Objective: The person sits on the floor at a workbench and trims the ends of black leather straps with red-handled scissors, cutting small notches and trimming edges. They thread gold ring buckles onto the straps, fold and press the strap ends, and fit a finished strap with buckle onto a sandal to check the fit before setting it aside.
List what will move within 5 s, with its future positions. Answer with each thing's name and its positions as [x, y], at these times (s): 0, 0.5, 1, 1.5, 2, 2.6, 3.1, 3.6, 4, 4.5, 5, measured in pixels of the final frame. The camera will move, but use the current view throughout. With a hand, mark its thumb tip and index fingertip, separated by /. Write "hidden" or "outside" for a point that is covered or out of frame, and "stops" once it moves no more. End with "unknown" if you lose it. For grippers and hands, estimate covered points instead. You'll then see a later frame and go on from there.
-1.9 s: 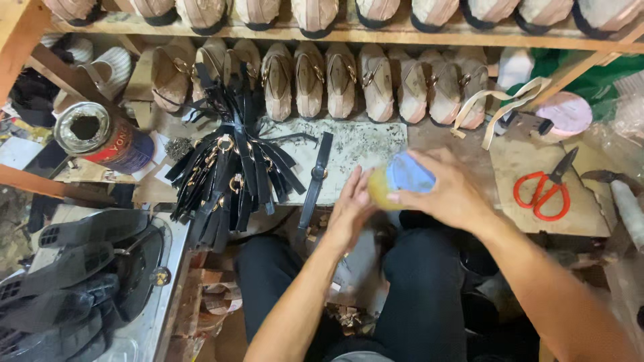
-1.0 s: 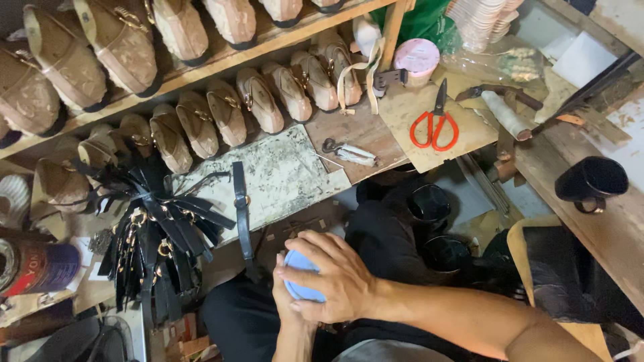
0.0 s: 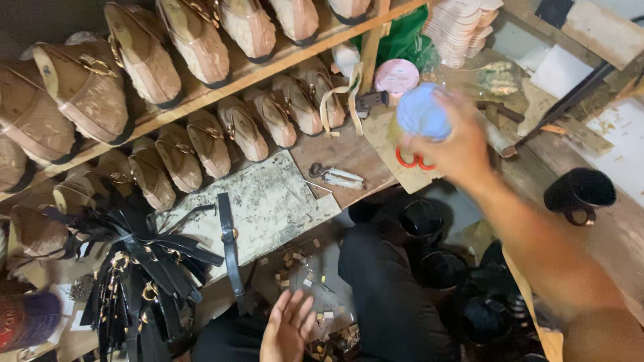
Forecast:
glue jar with blue lid: [423, 117] [405, 56] [408, 57] [408, 57] [408, 57] [408, 57] [408, 57] [408, 57] [408, 57] [408, 57] hidden
red-handled scissors: [414, 153] [414, 153] [414, 153] [414, 153] [414, 153] [414, 153] [414, 153] [415, 134] [420, 140] [354, 285] [350, 311]
black strap with gold ring: [228, 236] [228, 236] [228, 236] [228, 236] [228, 236] [228, 236] [228, 236] [228, 236] [224, 213] [264, 271] [269, 315]
left hand: [272, 307]/[288, 287] [328, 295]/[323, 278] [344, 311]/[341, 295] [280, 313]/[261, 247] [294, 279]/[244, 229] [274, 300]/[251, 232] [288, 321]/[302, 332] [259, 278]/[253, 268] [233, 218]/[220, 214] [252, 261]/[260, 245] [268, 295]/[275, 298]
right hand: [409, 142]/[436, 97] [386, 79]/[414, 22] [383, 155]/[389, 127] [293, 258]/[283, 240] [290, 306]/[264, 229] [293, 264]/[273, 230] [367, 214]/[364, 216] [404, 148]/[420, 134] [413, 143]/[418, 131] [347, 311]/[345, 298] [345, 322]/[346, 326]

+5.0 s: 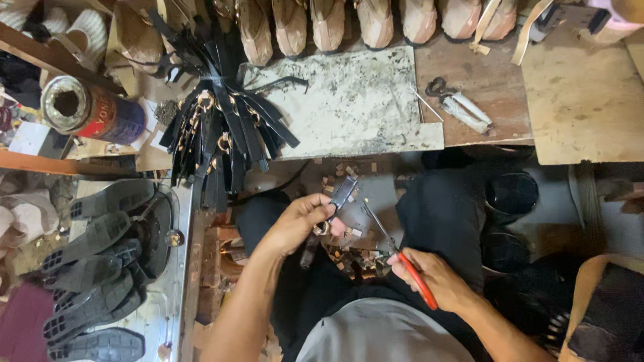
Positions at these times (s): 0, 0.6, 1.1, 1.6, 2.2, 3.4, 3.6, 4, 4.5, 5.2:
red-handled scissors: [402, 257] [405, 268] [403, 269] [404, 269] [405, 272] [418, 252] [429, 249] [420, 254] [409, 260] [404, 256]
black strap with gold ring: [324, 223] [333, 234] [330, 237] [331, 238] [332, 239] [334, 236] [339, 207] [327, 107] [344, 141] [345, 119]
left hand: [333, 206]/[337, 212] [344, 224]/[348, 232] [344, 224]/[349, 234] [347, 226]/[349, 237] [347, 229]/[351, 237] [346, 224]/[355, 210] [344, 187]/[343, 158] [312, 128]/[296, 107] [359, 180]/[354, 158] [357, 143]/[360, 129]
right hand: [394, 265]/[391, 268] [396, 278]/[397, 285] [389, 287]/[393, 276] [392, 287]/[398, 280] [394, 287]/[405, 285] [417, 259]/[404, 262] [424, 253]/[411, 260] [409, 260]/[408, 268] [397, 266]/[406, 264] [394, 267]/[406, 265]

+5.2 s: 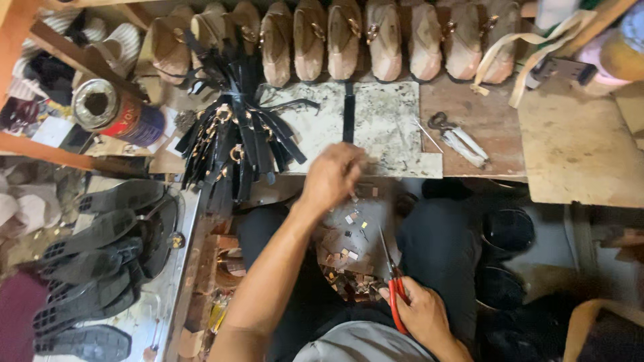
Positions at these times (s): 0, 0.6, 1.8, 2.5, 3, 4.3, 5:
red-handled scissors: [393, 280] [389, 278] [283, 163] [343, 254] [349, 257] [259, 130] [358, 262]
bundle of black straps: [235, 126] [234, 118] [218, 117] [205, 111] [226, 111] [216, 105] [219, 124]
left hand: [357, 167]/[360, 154] [248, 98]/[235, 82] [250, 87]/[203, 70] [216, 86]/[213, 81] [239, 89]/[211, 39] [208, 72]/[199, 58] [196, 78]/[182, 64]
right hand: [383, 291]/[395, 290] [382, 287]/[393, 288] [281, 154]/[277, 181] [340, 255]/[334, 268] [344, 259]/[339, 271] [260, 115]/[252, 145] [360, 260]/[347, 273]

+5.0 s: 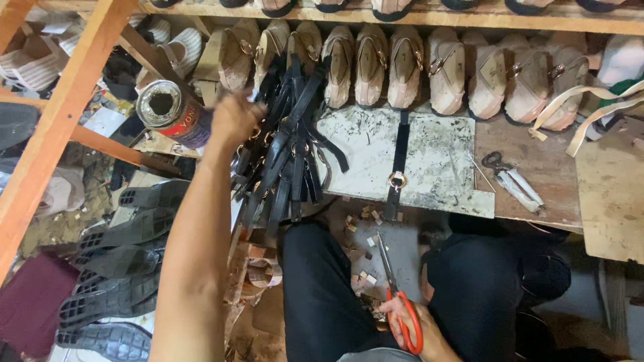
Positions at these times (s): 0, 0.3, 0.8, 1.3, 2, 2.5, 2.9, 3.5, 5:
red-handled scissors: [396, 299] [400, 299] [436, 279] [422, 299] [411, 323] [414, 325] [420, 322] [449, 319] [437, 329]
black strap with gold ring: [256, 126] [254, 122] [364, 243] [342, 268] [357, 286] [361, 287] [363, 286] [410, 197] [433, 202]
left hand: [265, 100]/[252, 84] [260, 113]/[252, 98] [339, 227]/[332, 226] [356, 263]/[349, 254] [374, 282]/[367, 274] [378, 283]/[371, 275] [377, 284]/[376, 272] [415, 206]/[408, 191] [378, 229]/[370, 240]
right hand: [400, 298]/[382, 309] [397, 300]/[384, 312] [407, 293]/[408, 273] [400, 315]/[404, 304] [397, 340]/[400, 326] [400, 341]/[404, 336] [409, 332]/[409, 334] [432, 328]/[436, 326] [427, 340]/[426, 337]

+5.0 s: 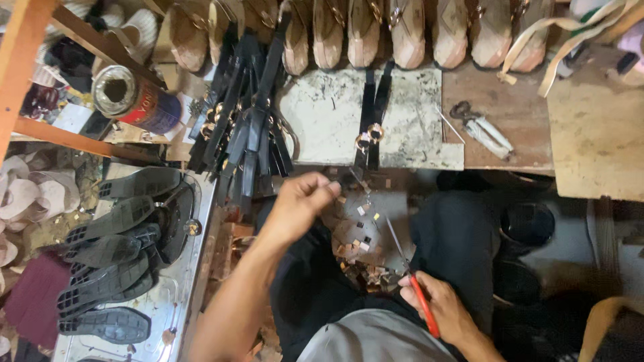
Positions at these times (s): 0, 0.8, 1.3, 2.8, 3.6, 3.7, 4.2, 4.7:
red-handled scissors: [413, 279] [401, 291] [400, 289] [422, 280] [414, 279] [418, 281] [407, 280] [406, 279]
black strap with gold ring: [317, 187] [352, 246] [355, 248] [368, 140] stops
left hand: [338, 186]/[331, 197] [367, 245]/[367, 251] [370, 246]/[370, 253] [359, 148]/[369, 140] [365, 156]/[368, 153] [368, 155]/[369, 148] [373, 181]/[373, 168] [364, 174]/[358, 156]
right hand: [402, 289]/[402, 287] [389, 301]/[390, 292] [388, 301]/[390, 291] [412, 291]/[419, 291] [406, 288]/[415, 292] [406, 291]/[419, 294] [397, 290]/[413, 293] [396, 291]/[412, 289]

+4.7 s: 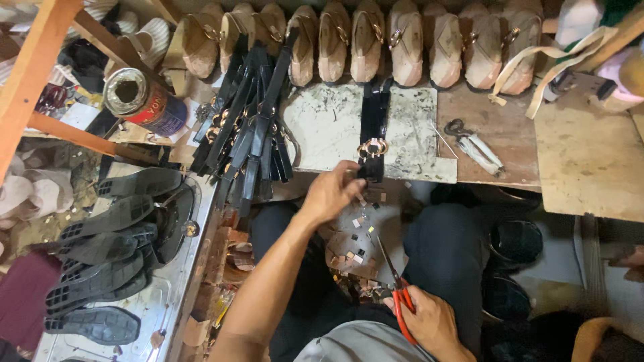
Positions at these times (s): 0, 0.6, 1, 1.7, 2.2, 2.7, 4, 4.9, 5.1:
red-handled scissors: [399, 289] [396, 292] [405, 260] [388, 277] [381, 278] [382, 279] [415, 283] [403, 280] [401, 279]
black strap with gold ring: hidden [260, 105] [326, 210] [303, 228] [327, 234] [327, 236] [358, 147] [353, 155] [358, 152]
left hand: [361, 184]/[356, 167] [282, 87]/[271, 80] [316, 179]/[319, 181] [328, 221]/[324, 214] [352, 228]/[346, 224] [352, 231]/[347, 226] [370, 158]/[366, 139] [346, 166]/[344, 143] [349, 157]/[347, 138]
right hand: [388, 301]/[404, 299] [388, 303]/[402, 299] [391, 274]/[385, 265] [376, 288]/[370, 283] [371, 284]/[372, 278] [372, 286]/[370, 283] [405, 291]/[409, 295] [392, 290]/[407, 297] [393, 288]/[402, 294]

